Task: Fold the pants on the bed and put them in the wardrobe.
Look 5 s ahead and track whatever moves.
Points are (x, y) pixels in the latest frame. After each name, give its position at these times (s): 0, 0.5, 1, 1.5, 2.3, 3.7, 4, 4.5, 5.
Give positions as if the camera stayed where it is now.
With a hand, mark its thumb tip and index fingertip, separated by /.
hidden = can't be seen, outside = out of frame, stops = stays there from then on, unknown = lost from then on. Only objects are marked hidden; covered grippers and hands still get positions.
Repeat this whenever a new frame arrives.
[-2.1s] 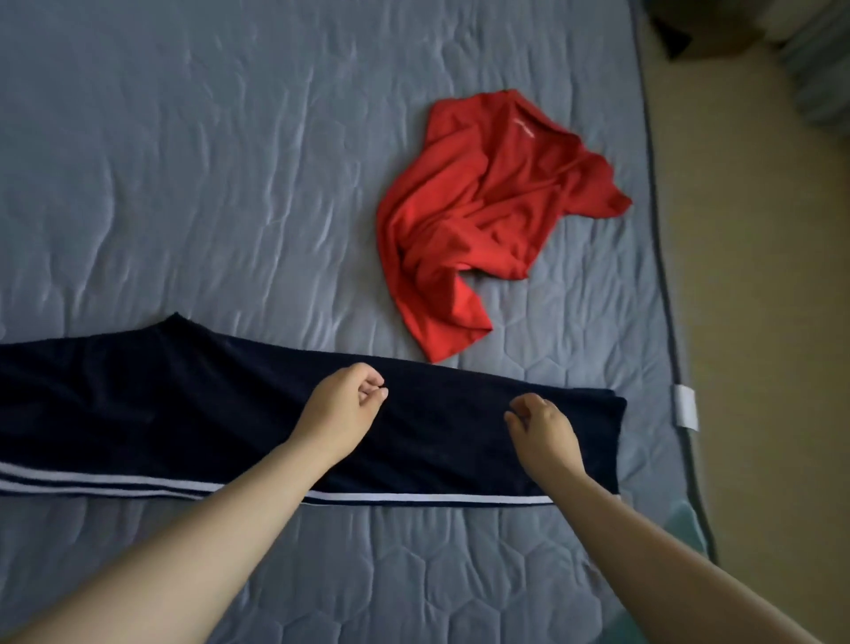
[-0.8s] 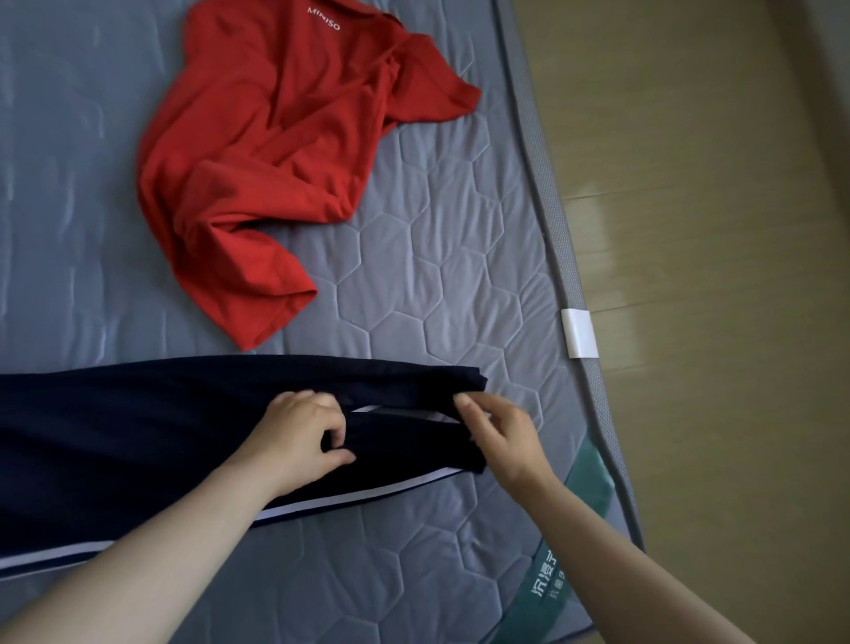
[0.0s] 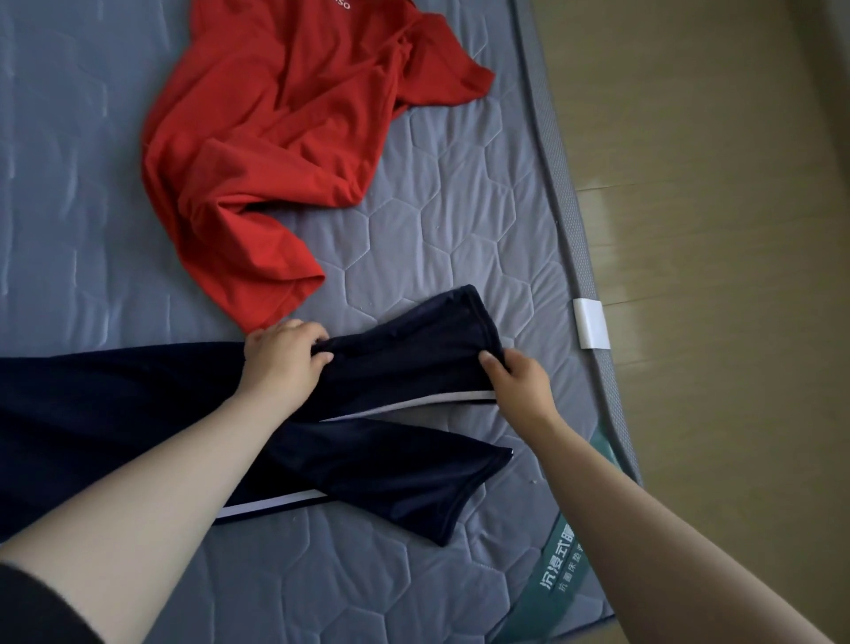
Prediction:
navy pants with white stripes: (159, 405) (169, 377) (217, 437) (175, 425) (135, 450) (162, 390) (171, 385) (122, 386) (32, 418)
left hand: (329, 350)/(323, 337) (329, 303)/(337, 306) (260, 358)/(258, 326) (201, 289)/(208, 289) (207, 401)/(219, 379) (176, 294)/(168, 295) (171, 290)/(170, 289) (76, 316)/(76, 306) outside
right hand: (483, 354)/(486, 378) (480, 323)/(491, 334) (507, 302)/(504, 312) (384, 307)/(390, 309) (294, 449)/(319, 421) (465, 287)/(469, 284) (464, 295)/(481, 294) (280, 322)/(279, 286) (97, 347)/(97, 334)

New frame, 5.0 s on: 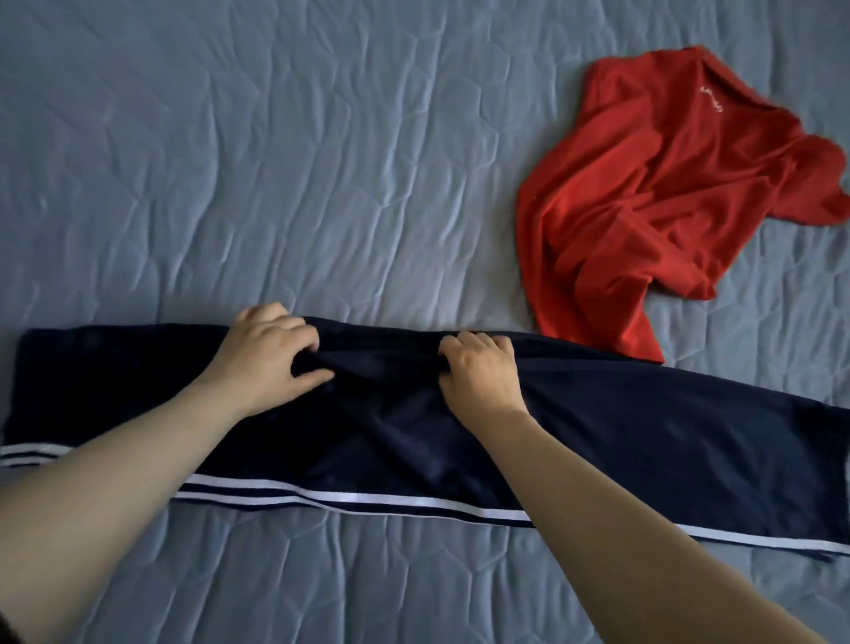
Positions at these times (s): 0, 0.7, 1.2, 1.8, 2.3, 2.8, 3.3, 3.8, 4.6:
navy pants with white stripes: (418, 425) (387, 404) (371, 404) (381, 397) (340, 400) (370, 424) (569, 468) (573, 437) (527, 420)
left hand: (328, 376)/(303, 357) (298, 284)/(292, 271) (293, 311)/(263, 281) (202, 405)/(174, 375) (90, 424)/(77, 421) (41, 358)/(27, 350) (480, 422)/(457, 396) (579, 494)/(548, 453) (737, 502)/(718, 468)
right hand: (450, 367)/(445, 353) (429, 323)/(444, 316) (392, 336)/(388, 314) (284, 394)/(304, 343) (252, 428)/(307, 363) (301, 425)/(336, 385) (609, 451)/(622, 415) (709, 511)/(708, 487) (821, 489)/(809, 493)

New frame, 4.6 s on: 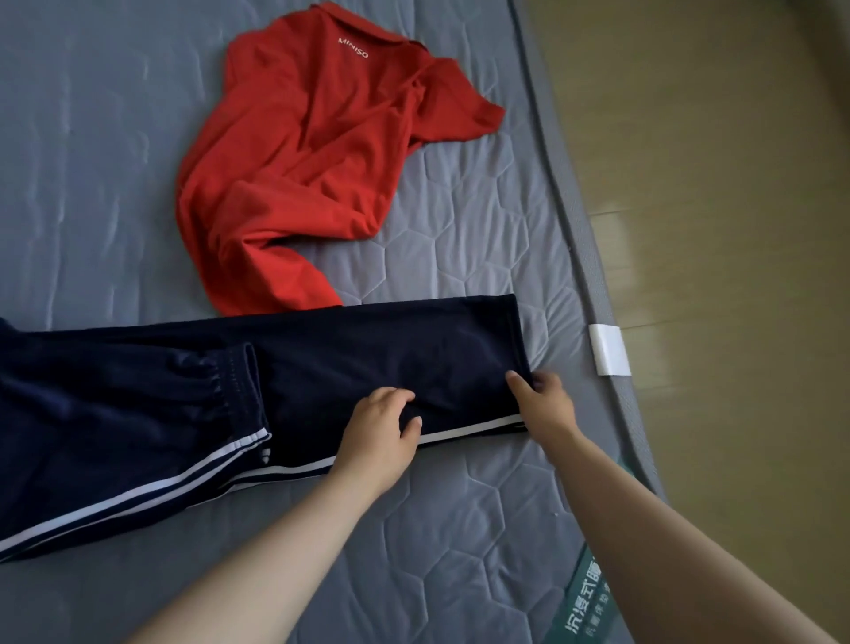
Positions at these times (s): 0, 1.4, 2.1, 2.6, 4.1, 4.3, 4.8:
navy pants with white stripes: (259, 398) (49, 438) (112, 424) (165, 421) outside hidden hidden
left hand: (416, 410)/(411, 384) outside outside (44, 452)/(21, 458) outside unknown
right hand: (508, 372)/(520, 379) outside (89, 430)/(107, 416) (210, 410)/(264, 399) outside unknown

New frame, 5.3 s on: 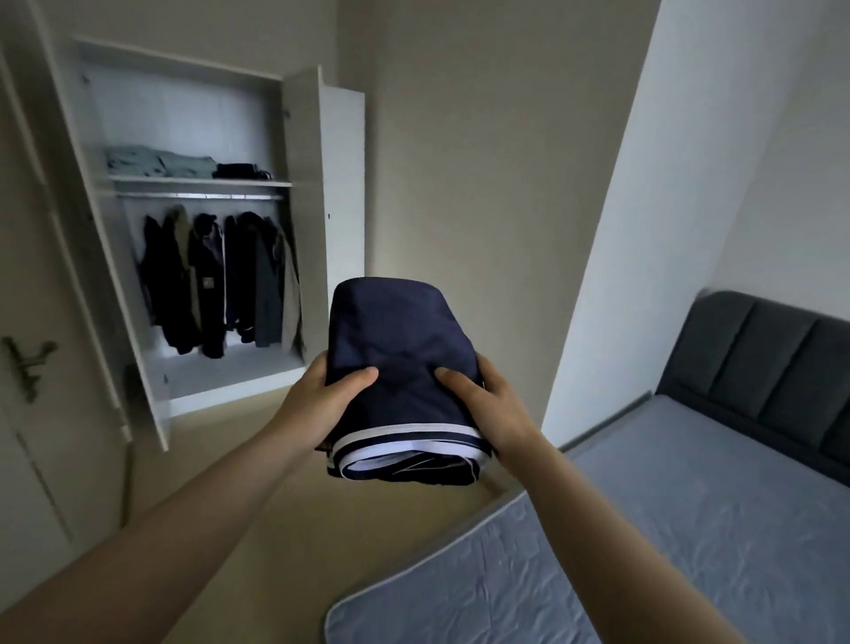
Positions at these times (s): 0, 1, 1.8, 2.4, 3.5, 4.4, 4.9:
navy pants with white stripes: (402, 378) (216, 235) (209, 190) (213, 172) (231, 152) (233, 162) (236, 164)
left hand: (377, 365)/(367, 348) (198, 225)/(199, 222) (190, 172)/(190, 173) (196, 158)/(196, 159) (216, 142)/(218, 146) (230, 159)/(224, 153) (233, 158)/(229, 156)
right hand: (437, 368)/(444, 350) (237, 228)/(240, 216) (220, 183)/(226, 178) (220, 168)/(224, 164) (239, 149)/(242, 146) (243, 162)/(244, 162) (244, 163)/(250, 165)

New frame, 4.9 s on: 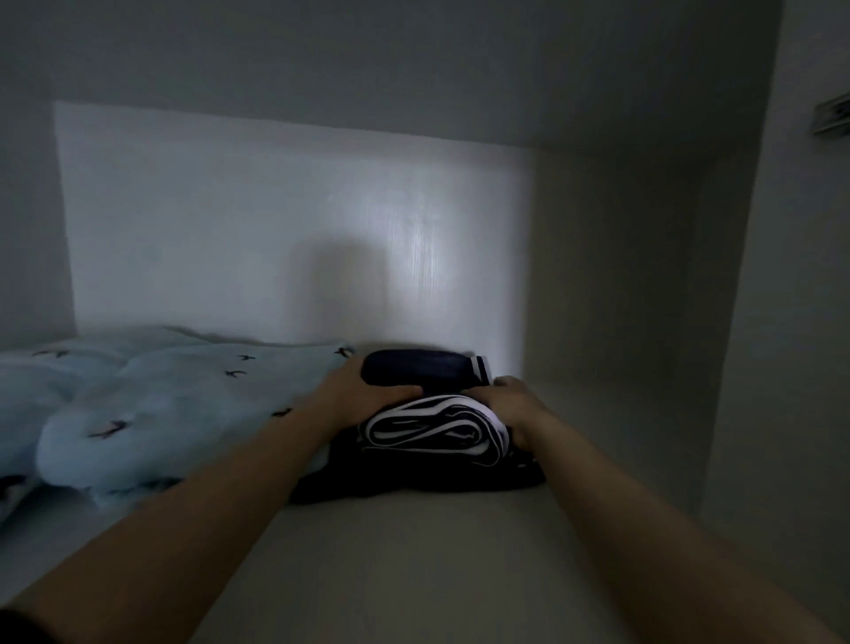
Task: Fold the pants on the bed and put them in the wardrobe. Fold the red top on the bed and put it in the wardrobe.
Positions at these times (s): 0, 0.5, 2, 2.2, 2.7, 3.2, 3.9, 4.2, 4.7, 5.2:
navy pants with white stripes: (428, 405) (387, 410) hidden hidden hidden hidden hidden hidden hidden hidden
left hand: (420, 386)/(403, 369) (396, 428)/(392, 412) unknown
right hand: (459, 393)/(475, 391) (502, 438)/(525, 409) unknown

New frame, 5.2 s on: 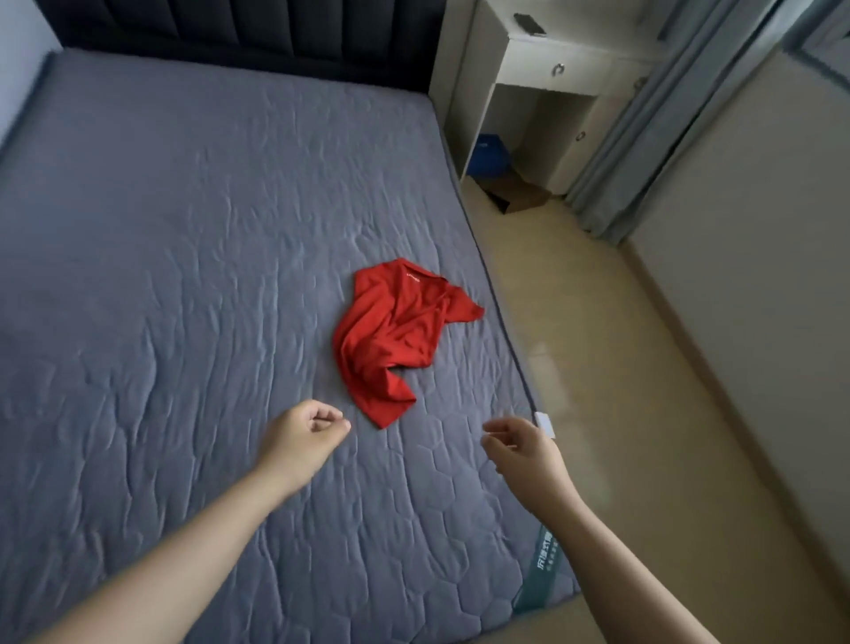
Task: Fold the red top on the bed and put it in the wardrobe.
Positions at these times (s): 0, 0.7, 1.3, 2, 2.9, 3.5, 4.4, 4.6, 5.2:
red polo shirt: (394, 329) (394, 332) (398, 405) (378, 469) (375, 471) (396, 394) (381, 314) (377, 327) (365, 200)
left hand: (345, 426)/(342, 425) (330, 427)/(330, 428) (397, 438)/(376, 433) (334, 528)/(330, 517) (363, 398)/(352, 395) (341, 319)/(320, 325) (290, 254)/(267, 266) (295, 220)/(277, 236) (273, 84)/(254, 109)
right hand: (486, 434)/(483, 426) (372, 382)/(383, 374) (427, 497)/(425, 502) (402, 517)/(418, 517) (430, 396)/(433, 413) (469, 316)/(474, 323) (525, 262)/(535, 273) (509, 236)/(512, 246) (535, 140)/(527, 148)

